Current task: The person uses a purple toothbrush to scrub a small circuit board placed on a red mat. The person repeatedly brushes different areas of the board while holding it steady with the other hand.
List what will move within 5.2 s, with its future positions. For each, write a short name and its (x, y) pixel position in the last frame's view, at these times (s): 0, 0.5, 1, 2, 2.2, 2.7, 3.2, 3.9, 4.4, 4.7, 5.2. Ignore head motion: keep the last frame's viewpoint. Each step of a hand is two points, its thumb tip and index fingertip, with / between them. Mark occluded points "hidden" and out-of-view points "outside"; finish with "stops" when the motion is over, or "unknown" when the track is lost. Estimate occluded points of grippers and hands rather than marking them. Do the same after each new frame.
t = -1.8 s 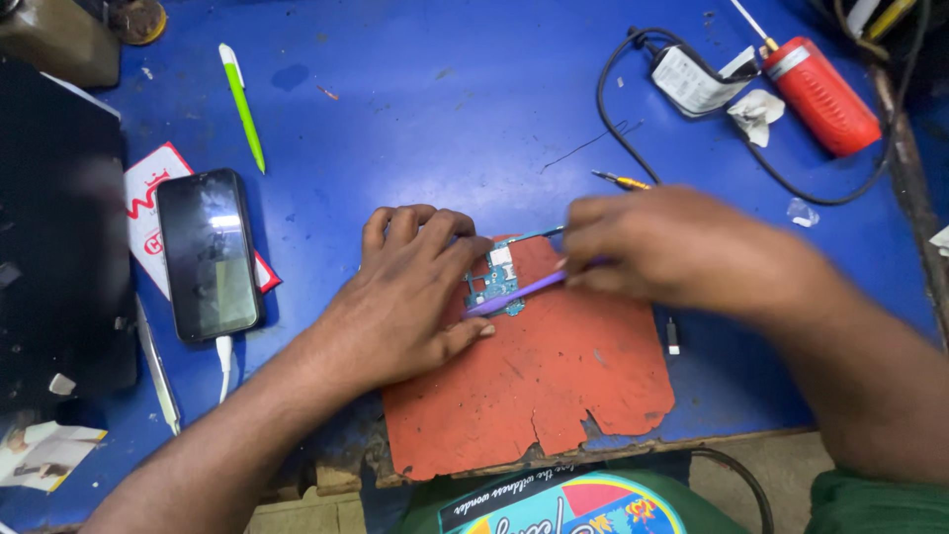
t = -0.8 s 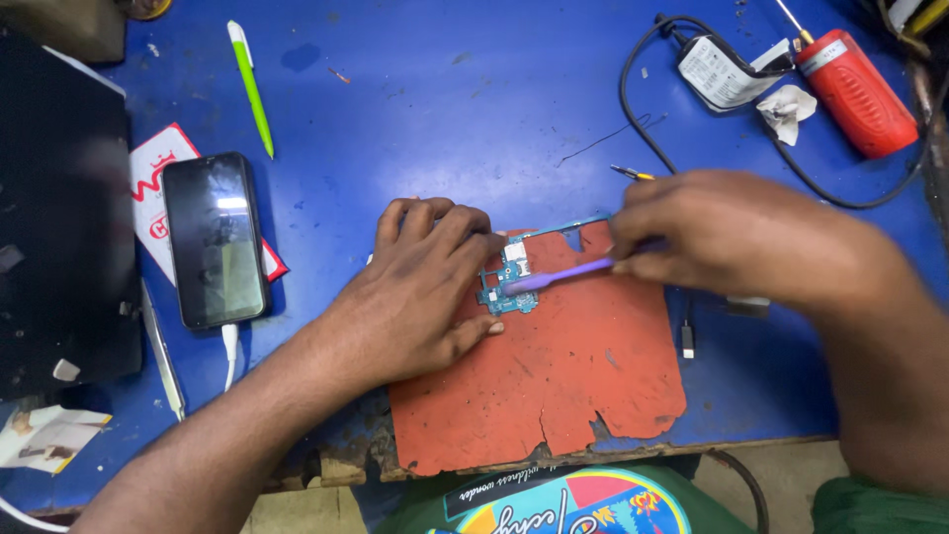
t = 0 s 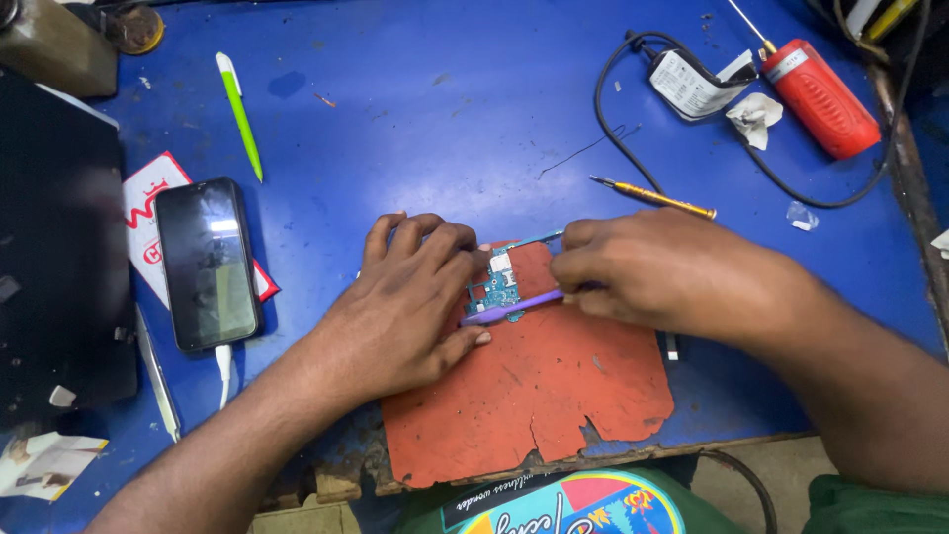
purple toothbrush: (543, 298) (570, 269) (550, 271) (573, 255) (554, 265) (551, 269) (548, 275) (550, 281) (563, 278) (572, 279) (542, 296)
left hand: (482, 343)/(479, 263) (482, 340)/(479, 258) (486, 334)/(479, 256) (487, 339)/(479, 259) (488, 335)/(478, 256) (488, 337)/(478, 260) (487, 336)/(481, 254) (466, 335)/(480, 259) (444, 326)/(482, 252) (458, 302)/(483, 256) (466, 296)/(482, 261)
right hand: (597, 303)/(586, 278) (585, 284)/(580, 262) (579, 286)/(569, 260) (598, 270)/(595, 249) (592, 276)/(584, 250) (580, 280)/(568, 252) (588, 289)/(575, 261) (604, 291)/(580, 273) (592, 297)/(575, 277) (594, 296)/(574, 277) (603, 303)/(581, 285)

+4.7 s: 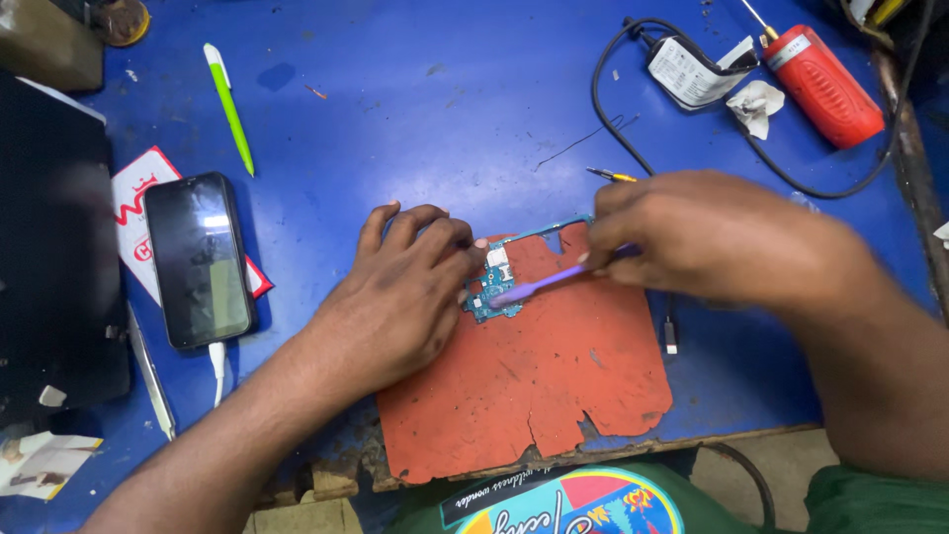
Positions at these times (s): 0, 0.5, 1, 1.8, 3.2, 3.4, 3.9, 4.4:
purple toothbrush: (569, 273) (540, 291) (566, 275) (529, 284) (559, 284) (532, 299) (571, 260) (532, 280)
right hand: (592, 291)/(572, 272) (601, 297)/(580, 280) (607, 286)/(587, 272) (583, 292)/(567, 272) (589, 294)/(567, 285) (589, 299)/(566, 284) (586, 287)/(566, 262) (581, 286)/(556, 259)

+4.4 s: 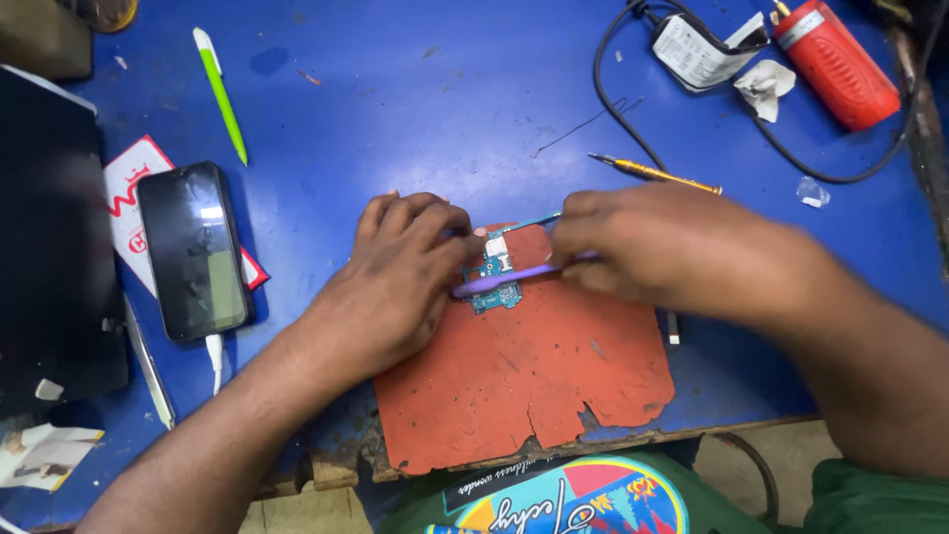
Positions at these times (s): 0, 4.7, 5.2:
purple toothbrush: (534, 271) hidden (284, 39)
small blue-green circuit board: (497, 270) (507, 298) (507, 291)
left hand: (452, 279)/(480, 242) (498, 346)/(502, 243) (494, 340)/(492, 256)

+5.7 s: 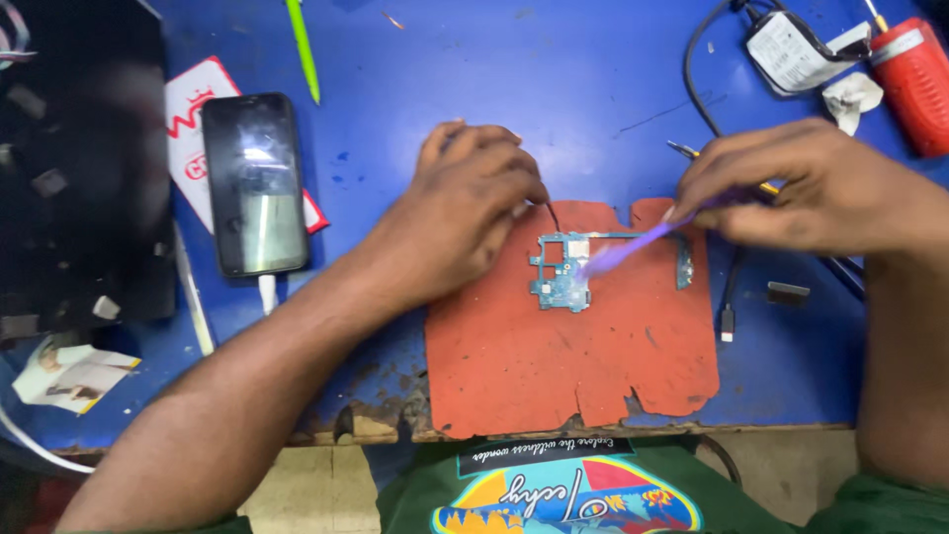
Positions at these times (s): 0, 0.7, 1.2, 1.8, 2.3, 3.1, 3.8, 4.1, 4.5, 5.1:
purple toothbrush: (658, 231) (632, 255) (615, 265) (668, 224) (641, 243) (618, 264) (623, 270) (628, 269) (652, 239) (630, 257)
small blue-green circuit board: (572, 267) (575, 263) (576, 263) (577, 263) (579, 260) (579, 254) (582, 253) stops
left hand: (512, 211)/(534, 197) (529, 226)/(539, 214) (527, 243)/(545, 226) (544, 314)/(549, 225) (545, 317)/(546, 223) (532, 300)/(543, 218) (513, 263)/(534, 252) stops
right hand: (714, 221)/(682, 209) (701, 255)/(673, 242) (674, 261)/(654, 253) (733, 221)/(707, 207) (700, 244)/(673, 224) (679, 268)/(652, 249) (694, 273)/(673, 256) (692, 266)/(672, 246) (700, 243)/(680, 225) (694, 259)/(674, 239)

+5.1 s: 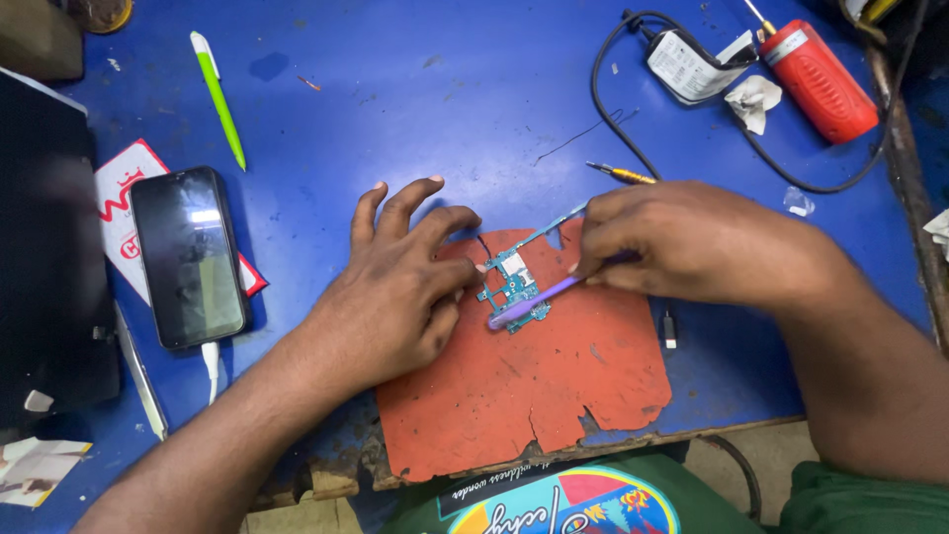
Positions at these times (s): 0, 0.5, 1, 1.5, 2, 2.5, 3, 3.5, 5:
purple toothbrush: (562, 286) (585, 272) (555, 297) (613, 152) (592, 145) (603, 148) (558, 261) (532, 272) (541, 259)
small blue-green circuit board: (517, 283) (520, 279) (522, 277) (521, 276) (519, 274) (510, 260) (515, 306) stops
left hand: (448, 302)/(467, 293) (447, 304)/(472, 288) (449, 302)/(473, 287) (521, 335)/(474, 246) (522, 333)/(478, 248) (508, 318)/(474, 229) (483, 355)/(504, 268) (480, 344)/(495, 266) (469, 347)/(503, 275)
right hand: (621, 283)/(601, 265) (624, 276)/(601, 261) (608, 285)/(584, 267) (653, 159)/(648, 133) (622, 153)/(629, 126) (637, 142)/(634, 120) (604, 226)/(587, 216) (576, 232)/(556, 225) (584, 220)/(569, 217)

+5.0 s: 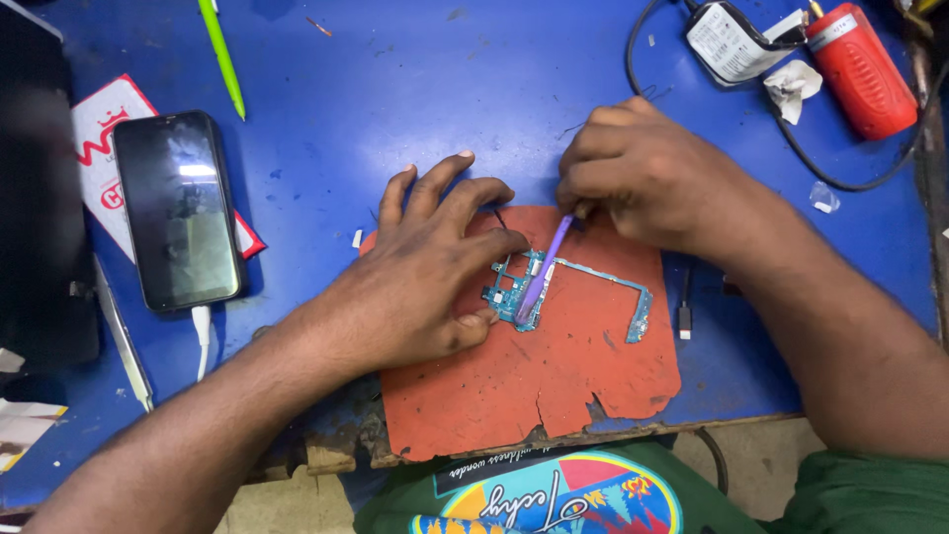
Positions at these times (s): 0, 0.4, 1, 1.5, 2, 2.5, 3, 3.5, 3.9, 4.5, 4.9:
purple toothbrush: (558, 240) (565, 243) (559, 243) (571, 203) (569, 234) (571, 278) (570, 281) (556, 275) (574, 278) (572, 287) (597, 286)
left hand: (477, 327)/(519, 254) (473, 327)/(518, 255) (474, 327)/(519, 249) (477, 323)/(517, 243) (464, 303)/(515, 249) (450, 282)/(515, 253) (457, 277)/(514, 253) (459, 274)/(518, 253) (463, 273)/(518, 255) (457, 273)/(517, 256) (451, 273)/(517, 256)
right hand: (605, 202)/(591, 198) (598, 203)/(585, 202) (614, 204)/(606, 199) (604, 181)/(597, 182) (615, 213)/(607, 208) (630, 287)/(606, 264) (623, 292)/(596, 271) (615, 289)/(578, 266) (632, 296)/(596, 272) (640, 300)/(616, 277) (644, 298)/(618, 279)

